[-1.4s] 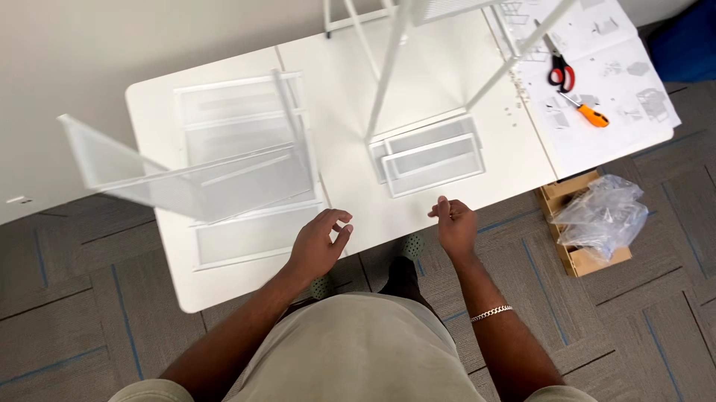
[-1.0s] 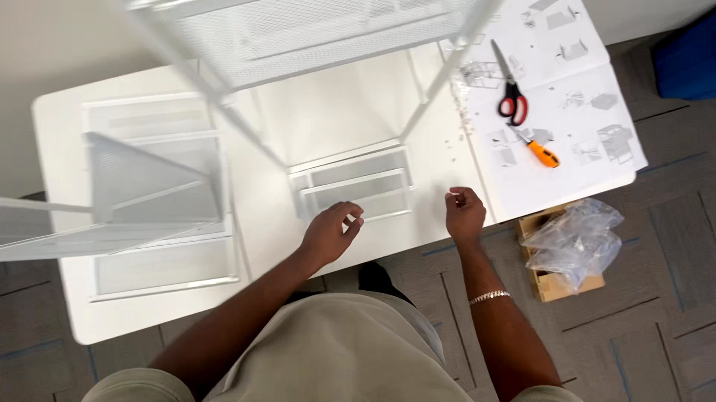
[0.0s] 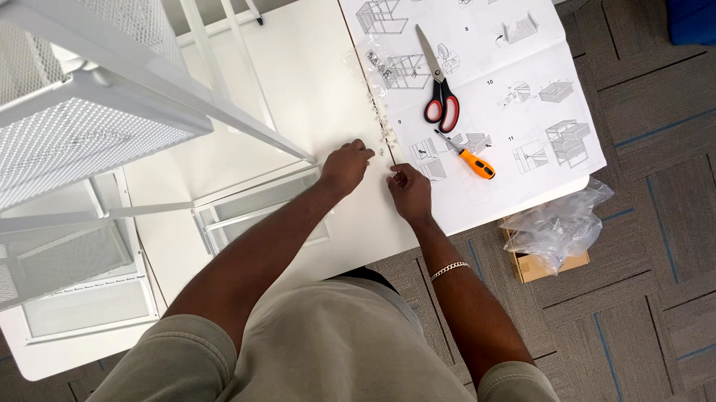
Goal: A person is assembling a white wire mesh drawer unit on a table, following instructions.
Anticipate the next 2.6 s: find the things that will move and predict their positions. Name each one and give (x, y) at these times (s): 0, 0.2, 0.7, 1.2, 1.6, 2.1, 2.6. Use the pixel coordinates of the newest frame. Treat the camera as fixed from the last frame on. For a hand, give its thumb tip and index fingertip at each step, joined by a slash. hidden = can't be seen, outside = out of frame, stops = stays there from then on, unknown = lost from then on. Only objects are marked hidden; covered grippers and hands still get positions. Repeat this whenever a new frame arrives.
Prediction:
small white plastic clip: hidden hidden hidden hidden (364, 166) (273, 227) (163, 267)
small white plastic clip: hidden hidden (400, 155) (393, 157) (386, 158) (302, 208) (177, 270)
left hand: (365, 161)/(371, 156) (360, 163)/(366, 160) (359, 171)/(367, 163) (370, 163)/(371, 165) (362, 167)/(365, 162) (270, 230)/(274, 221) (163, 272)/(164, 265)
right hand: (391, 179)/(392, 171) (393, 179)/(391, 176) (399, 160)/(399, 152) (395, 154)/(393, 151) (390, 158)/(386, 157) (305, 206)/(301, 205) (179, 271)/(177, 267)

